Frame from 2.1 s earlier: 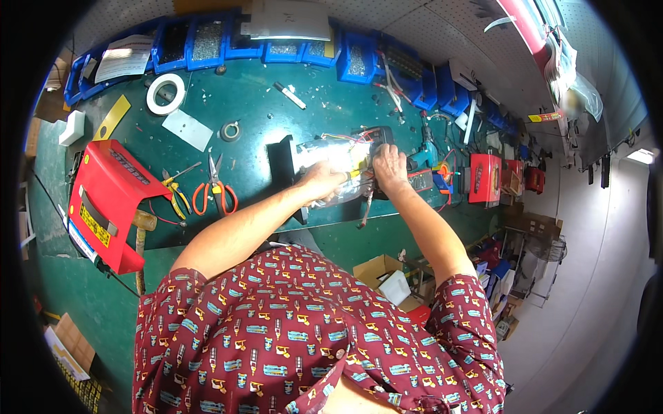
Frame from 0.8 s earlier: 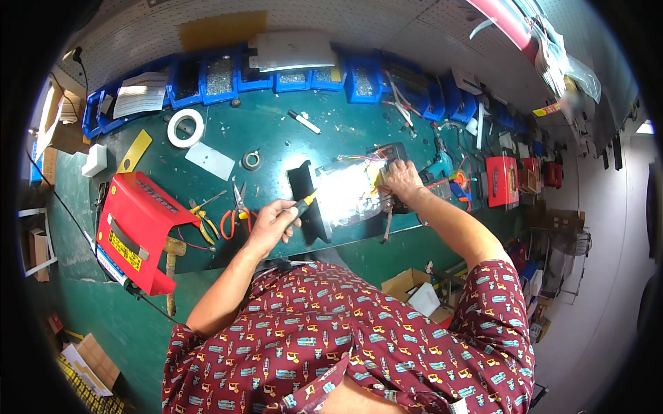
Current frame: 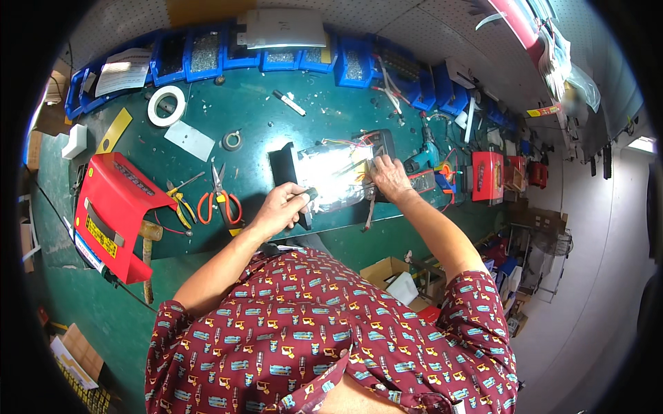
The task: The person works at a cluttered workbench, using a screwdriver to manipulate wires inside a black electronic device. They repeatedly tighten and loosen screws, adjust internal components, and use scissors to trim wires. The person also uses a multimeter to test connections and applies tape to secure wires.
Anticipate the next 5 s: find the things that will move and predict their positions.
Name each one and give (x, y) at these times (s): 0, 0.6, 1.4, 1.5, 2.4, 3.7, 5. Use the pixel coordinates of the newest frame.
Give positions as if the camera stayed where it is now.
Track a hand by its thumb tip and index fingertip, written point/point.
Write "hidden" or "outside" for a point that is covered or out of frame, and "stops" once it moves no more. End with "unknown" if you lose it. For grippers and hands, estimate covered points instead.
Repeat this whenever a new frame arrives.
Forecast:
yellow and black screwdriver: (323, 187) (337, 183) (360, 169) (363, 169) (365, 164) (363, 171) (346, 160)
left hand: (306, 198)/(306, 195) (319, 197)/(318, 194) (370, 183)/(370, 177) (374, 180)/(375, 176) (380, 170)/(376, 168) (376, 178)/(374, 176) (338, 175)/(335, 160)
right hand: (377, 176)/(377, 171) (384, 183)/(381, 177) (380, 181)/(381, 174) (384, 181)/(379, 175) (381, 167)/(376, 168) (377, 166)/(371, 163) (361, 153)/(355, 154)

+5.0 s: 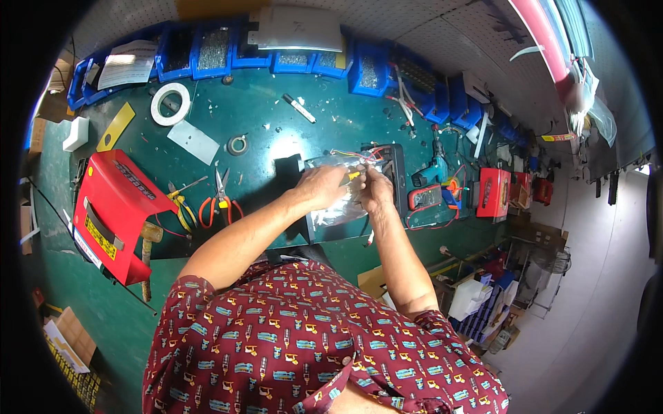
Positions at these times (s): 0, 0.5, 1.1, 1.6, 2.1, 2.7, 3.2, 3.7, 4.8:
yellow and black screwdriver: (354, 175) (358, 170) (356, 161) (357, 164) (349, 163) (359, 167) (359, 170) (357, 172) (283, 155)
left hand: (345, 190)/(343, 173) (348, 184)/(351, 170) (335, 170)/(351, 156) (355, 168)/(350, 172) (341, 160)/(339, 162) (345, 183)/(341, 160) (354, 181)/(347, 167) (351, 182)/(348, 175) (284, 172)/(275, 165)
right hand: (370, 166)/(364, 166) (376, 162)/(368, 160) (369, 161)/(362, 159) (366, 160)/(355, 156) (366, 158)/(358, 155) (365, 156)/(359, 160) (366, 160)/(360, 166) (385, 161)/(386, 159) (390, 159)/(389, 152)

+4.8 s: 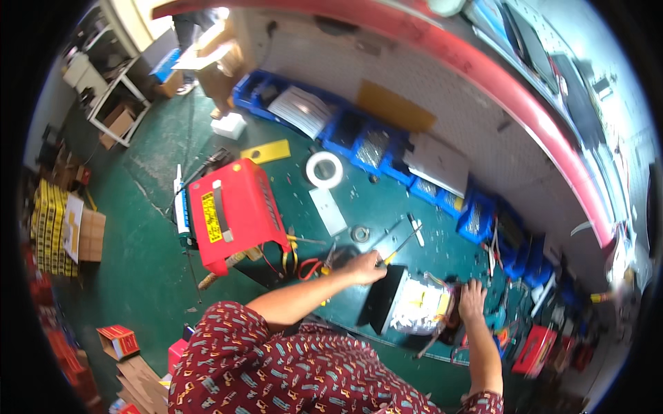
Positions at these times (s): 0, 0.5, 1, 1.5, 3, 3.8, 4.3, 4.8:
yellow and black screwdriver: (390, 258) (357, 255) (359, 249) stops
black electrical tape roll: (360, 234) (360, 234) (360, 234) (360, 234) (360, 234) (352, 231) (440, 248) (447, 259)
left hand: (385, 271)/(378, 262) (359, 267)/(356, 262) (408, 256)/(412, 250) (457, 280)/(461, 275) (455, 257)/(446, 259) (349, 240)/(345, 230) (430, 256)/(431, 248) (434, 267)/(439, 261)
right hand: (464, 293)/(465, 287) (457, 277)/(461, 275) (416, 295)/(421, 289) (410, 353)/(409, 348) (465, 284)/(469, 277) (451, 269)/(453, 267) (450, 269)/(452, 263) (450, 268)/(451, 258)

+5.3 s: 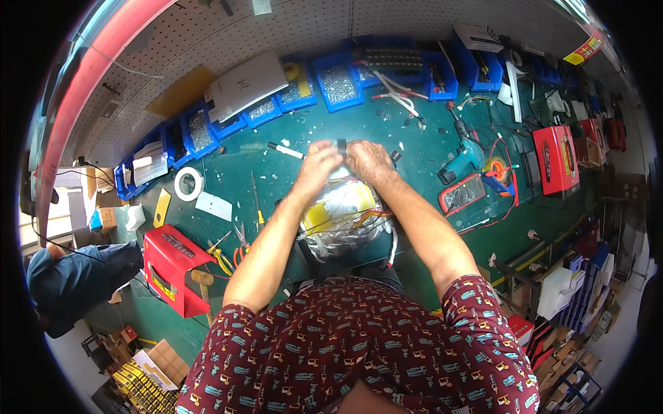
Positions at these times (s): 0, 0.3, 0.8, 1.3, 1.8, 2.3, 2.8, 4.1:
black electrical tape roll: (341, 148) (325, 152) (333, 160) (334, 162) (329, 150) (330, 147) hidden (242, 197)
left hand: (336, 155)/(340, 153) (326, 148)/(326, 157) (328, 154)/(329, 160) (332, 156)/(335, 164) (329, 142)/(336, 151) (333, 135)/(335, 135) (349, 141)/(346, 149) (248, 220)/(240, 212)
right hand: (349, 157)/(349, 155) (345, 157)/(346, 150) (347, 157)/(350, 150) (348, 156)/(352, 150) (342, 155)/(344, 142) (340, 147)/(337, 140) (347, 142)/(351, 144) (383, 212)/(382, 202)

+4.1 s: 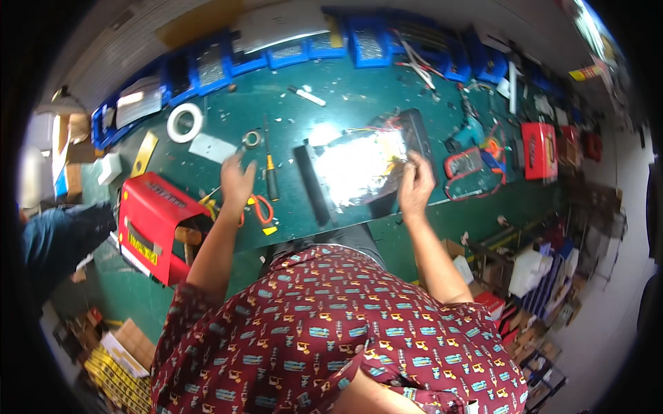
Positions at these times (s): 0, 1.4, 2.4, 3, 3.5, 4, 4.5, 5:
orange-handled scissors: (253, 202) (362, 217) (349, 159) (357, 164) (348, 168) (330, 179) (312, 202) (348, 218)
left hand: (253, 165)/(243, 157) (357, 220)/(362, 216) (352, 164)/(338, 154) (364, 164)/(348, 158) (359, 170)/(348, 163) (341, 202)/(337, 189) (326, 217)/(324, 219) (355, 224)/(349, 226)
right hand: (410, 166)/(410, 157) (384, 199)/(367, 190) (379, 178)/(380, 162) (383, 159)/(358, 162) (382, 151)/(359, 141) (348, 199)/(338, 174) (347, 205)/(341, 200) (353, 201)/(345, 202)

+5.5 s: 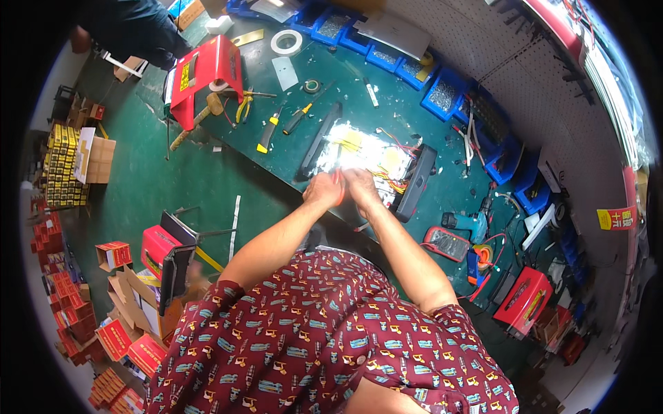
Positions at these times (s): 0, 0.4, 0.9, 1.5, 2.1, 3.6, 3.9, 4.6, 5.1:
orange-handled scissors: (339, 178) (349, 180) hidden hidden (271, 205) (314, 110) stops
left hand: (341, 174)/(332, 187) (355, 176)/(354, 185) (348, 170)/(352, 177) (352, 175)/(350, 178) (280, 215)/(269, 216) (332, 179)/(342, 170) (333, 182)/(343, 174) (336, 186)/(343, 181) (334, 189)/(345, 186)
right hand: (344, 171)/(339, 177) (351, 173)/(348, 177) (342, 165)/(340, 176) (340, 173)/(337, 180) (327, 177)/(335, 164) (336, 197)/(319, 201) (339, 203)/(321, 207) (383, 194)/(391, 195) (374, 213)/(379, 216)

